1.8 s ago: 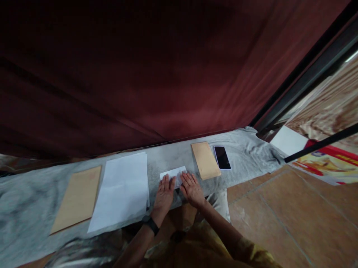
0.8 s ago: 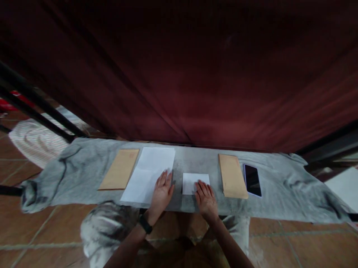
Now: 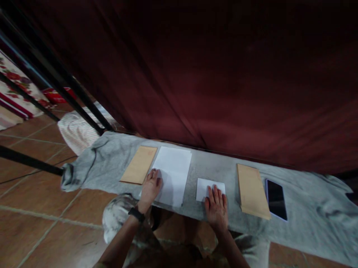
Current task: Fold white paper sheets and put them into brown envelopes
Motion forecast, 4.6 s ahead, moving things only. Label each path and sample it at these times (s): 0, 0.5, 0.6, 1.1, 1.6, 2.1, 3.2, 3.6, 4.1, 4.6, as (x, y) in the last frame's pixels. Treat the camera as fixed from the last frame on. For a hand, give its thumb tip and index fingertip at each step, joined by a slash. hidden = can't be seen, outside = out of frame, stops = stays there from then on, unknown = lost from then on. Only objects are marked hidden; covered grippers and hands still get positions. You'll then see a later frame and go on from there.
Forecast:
left hand: (159, 179)/(158, 171) (169, 177)/(169, 169) (181, 182)/(182, 172) (205, 191)/(209, 182) (208, 193)/(209, 181) (210, 195)/(209, 182) (211, 196)/(210, 182) (211, 197)/(210, 184) (210, 208)/(208, 192) (208, 208)/(205, 192)
right hand: (208, 200)/(210, 188) (205, 200)/(210, 188) (206, 199)/(210, 188) (212, 194)/(211, 185) (214, 190)/(219, 181) (216, 192)/(224, 183) (215, 200)/(220, 189) (215, 202)/(220, 190) (215, 204)/(221, 192) (219, 209)/(224, 197)

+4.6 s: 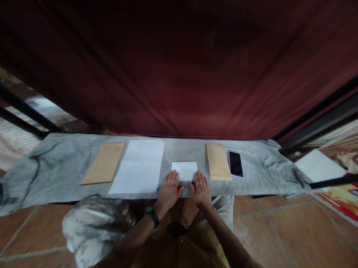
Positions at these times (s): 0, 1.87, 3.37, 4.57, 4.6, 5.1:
left hand: (182, 187)/(179, 174) (180, 173)/(178, 172) (174, 179)/(178, 171) (181, 175)/(184, 169) (181, 175)/(184, 168) (182, 177)/(181, 167)
right hand: (192, 185)/(195, 174) (196, 169)/(196, 168) (197, 171)/(199, 170) (186, 175)/(188, 165) stops

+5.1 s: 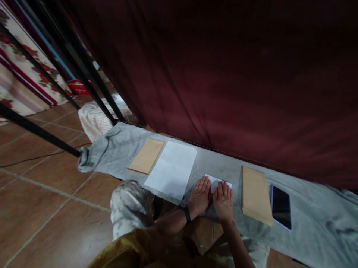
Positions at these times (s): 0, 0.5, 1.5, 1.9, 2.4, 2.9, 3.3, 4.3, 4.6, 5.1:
brown envelope: (147, 156) (147, 156) (151, 154) (153, 154) (169, 165) (168, 165) (168, 167) stops
left hand: (209, 194)/(210, 182) (174, 167)/(173, 158) unknown
right hand: (215, 193)/(217, 182) (208, 192)/(212, 181) (208, 191)/(212, 181) (208, 191)/(212, 181) (208, 190)/(213, 180) (208, 190)/(213, 180) (208, 190)/(213, 180) (208, 189)/(213, 179) (213, 191)/(213, 179) (216, 193)/(217, 182)

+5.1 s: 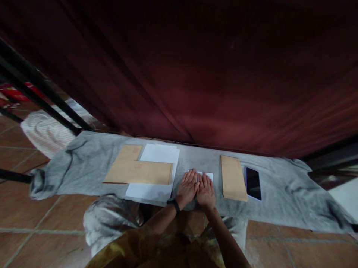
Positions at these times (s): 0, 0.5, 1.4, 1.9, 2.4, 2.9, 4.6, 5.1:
brown envelope: (149, 172) (149, 172) (149, 172) (149, 172) (149, 172) (150, 172) (155, 171) (161, 172)
left hand: (198, 184)/(198, 173) (197, 185)/(198, 173) (194, 191)/(194, 179) (193, 203)/(192, 188) (184, 196)/(187, 183) (158, 186)/(160, 164) (159, 183)/(167, 162) (159, 184)/(170, 164)
right hand: (200, 186)/(199, 175) (203, 189)/(206, 179) (202, 183)/(203, 175) (203, 183)/(204, 173) (201, 182)/(202, 173) (181, 176)/(178, 172) (169, 170)/(171, 171) unknown

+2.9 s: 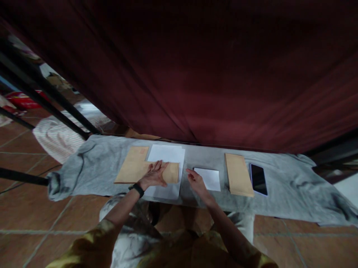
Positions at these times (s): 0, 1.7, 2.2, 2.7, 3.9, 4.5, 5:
brown envelope: (157, 172) (163, 171) (168, 172) (173, 176) (181, 175) (178, 179) (176, 183)
left hand: (166, 185)/(167, 164) (167, 182)/(174, 161) (167, 183)/(177, 163) (170, 185)/(183, 168) (164, 160)/(167, 163) unknown
right hand: (188, 175)/(185, 171) (177, 169)/(178, 170) unknown

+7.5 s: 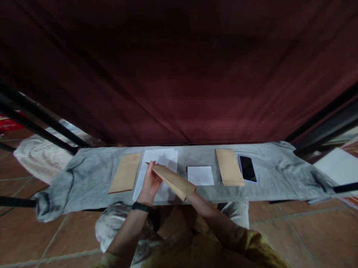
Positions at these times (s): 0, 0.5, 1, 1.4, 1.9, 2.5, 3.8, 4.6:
brown envelope: (173, 181) (160, 172) (161, 172) (162, 179) stops
left hand: (153, 162)/(155, 163) (141, 159)/(145, 164) (156, 182)/(145, 163) (165, 192)/(169, 167) (166, 191)/(169, 167) (166, 192)/(170, 169) (166, 189)/(172, 167) (167, 187)/(171, 164)
right hand: (153, 172)/(153, 166) (174, 181)/(170, 180) (176, 171)/(176, 171) (176, 172)/(174, 172) (187, 176)/(183, 175) (198, 181)/(198, 172) (186, 192)/(181, 185) unknown

